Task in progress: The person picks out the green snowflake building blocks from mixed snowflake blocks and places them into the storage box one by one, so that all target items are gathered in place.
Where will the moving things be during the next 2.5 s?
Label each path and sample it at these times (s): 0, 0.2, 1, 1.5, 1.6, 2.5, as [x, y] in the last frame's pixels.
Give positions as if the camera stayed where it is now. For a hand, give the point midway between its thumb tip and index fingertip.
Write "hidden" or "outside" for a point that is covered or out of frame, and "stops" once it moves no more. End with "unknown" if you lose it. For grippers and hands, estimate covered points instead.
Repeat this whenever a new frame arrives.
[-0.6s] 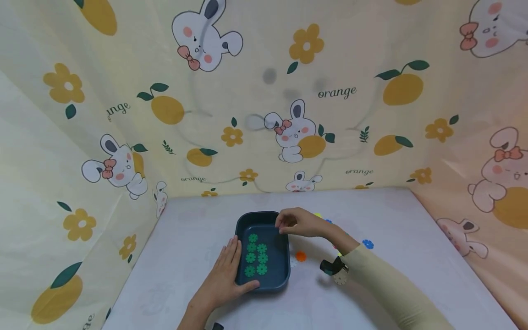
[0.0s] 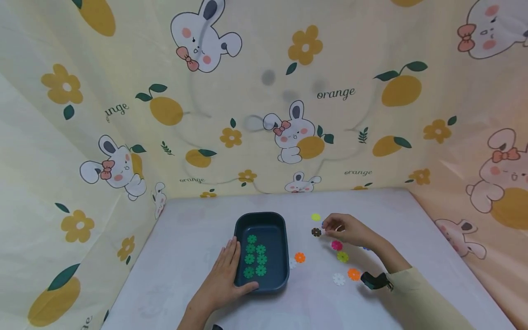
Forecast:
green snowflake block: hidden hidden [342, 237] [327, 228] [319, 225] [266, 228]
right hand: [329, 231] [339, 233] [348, 238] [334, 225] [327, 223] [271, 224]

